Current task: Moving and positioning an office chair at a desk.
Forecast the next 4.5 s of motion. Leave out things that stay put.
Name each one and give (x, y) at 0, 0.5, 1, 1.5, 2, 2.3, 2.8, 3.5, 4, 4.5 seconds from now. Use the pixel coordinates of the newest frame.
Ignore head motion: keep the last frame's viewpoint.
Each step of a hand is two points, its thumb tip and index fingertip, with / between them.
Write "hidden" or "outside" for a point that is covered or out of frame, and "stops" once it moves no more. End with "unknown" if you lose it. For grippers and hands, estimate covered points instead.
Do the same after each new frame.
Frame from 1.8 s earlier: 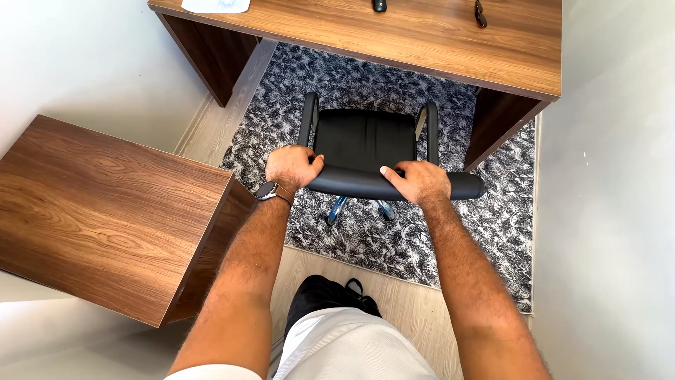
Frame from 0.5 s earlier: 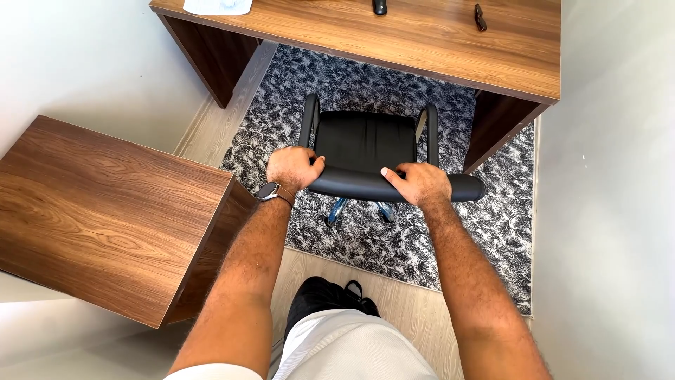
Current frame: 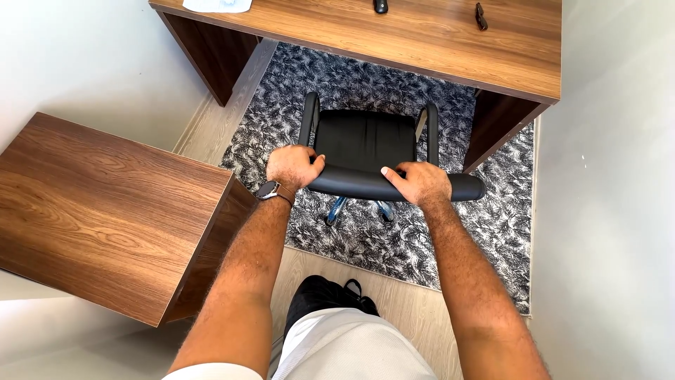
right hand: (383, 170)/(400, 174) (383, 170)/(400, 173) (384, 170)/(400, 173) (389, 170)/(401, 173) (288, 243)/(275, 244) (295, 233)/(264, 235) (300, 237)/(256, 243) (298, 234)/(252, 246) (296, 234)/(251, 248) (292, 235)/(252, 249)

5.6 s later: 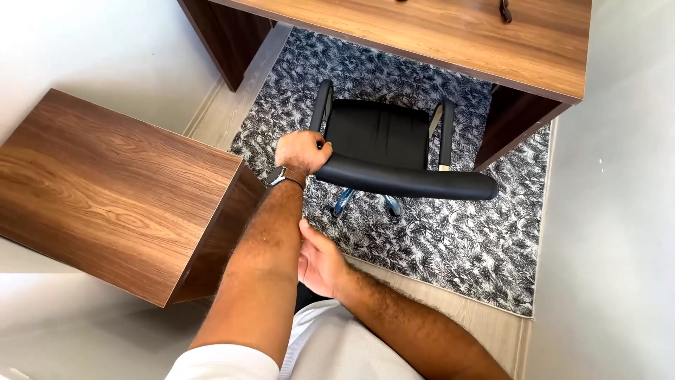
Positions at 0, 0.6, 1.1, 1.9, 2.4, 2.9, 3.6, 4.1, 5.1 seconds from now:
right hand: (306, 221)/(282, 227) (398, 157)/(409, 146) (413, 163)/(427, 168) stops

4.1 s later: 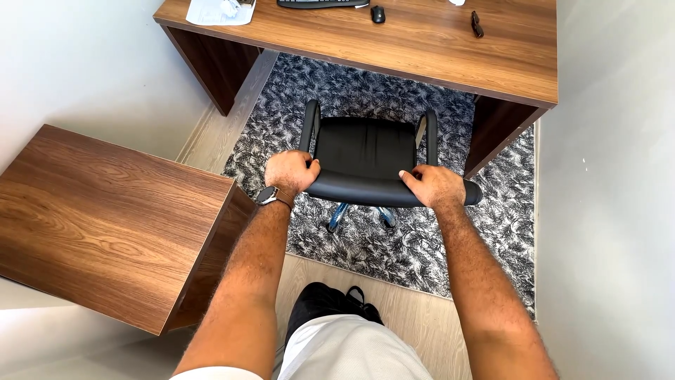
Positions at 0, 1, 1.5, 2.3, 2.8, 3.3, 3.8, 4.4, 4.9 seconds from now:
right hand: (403, 173)/(416, 177) (403, 173)/(417, 177) (403, 173)/(416, 176) (400, 172)/(404, 171) (278, 372)/(270, 373) (290, 375)/outside (336, 288)/(287, 306) (404, 171)/(418, 175) (403, 171)/(419, 170)

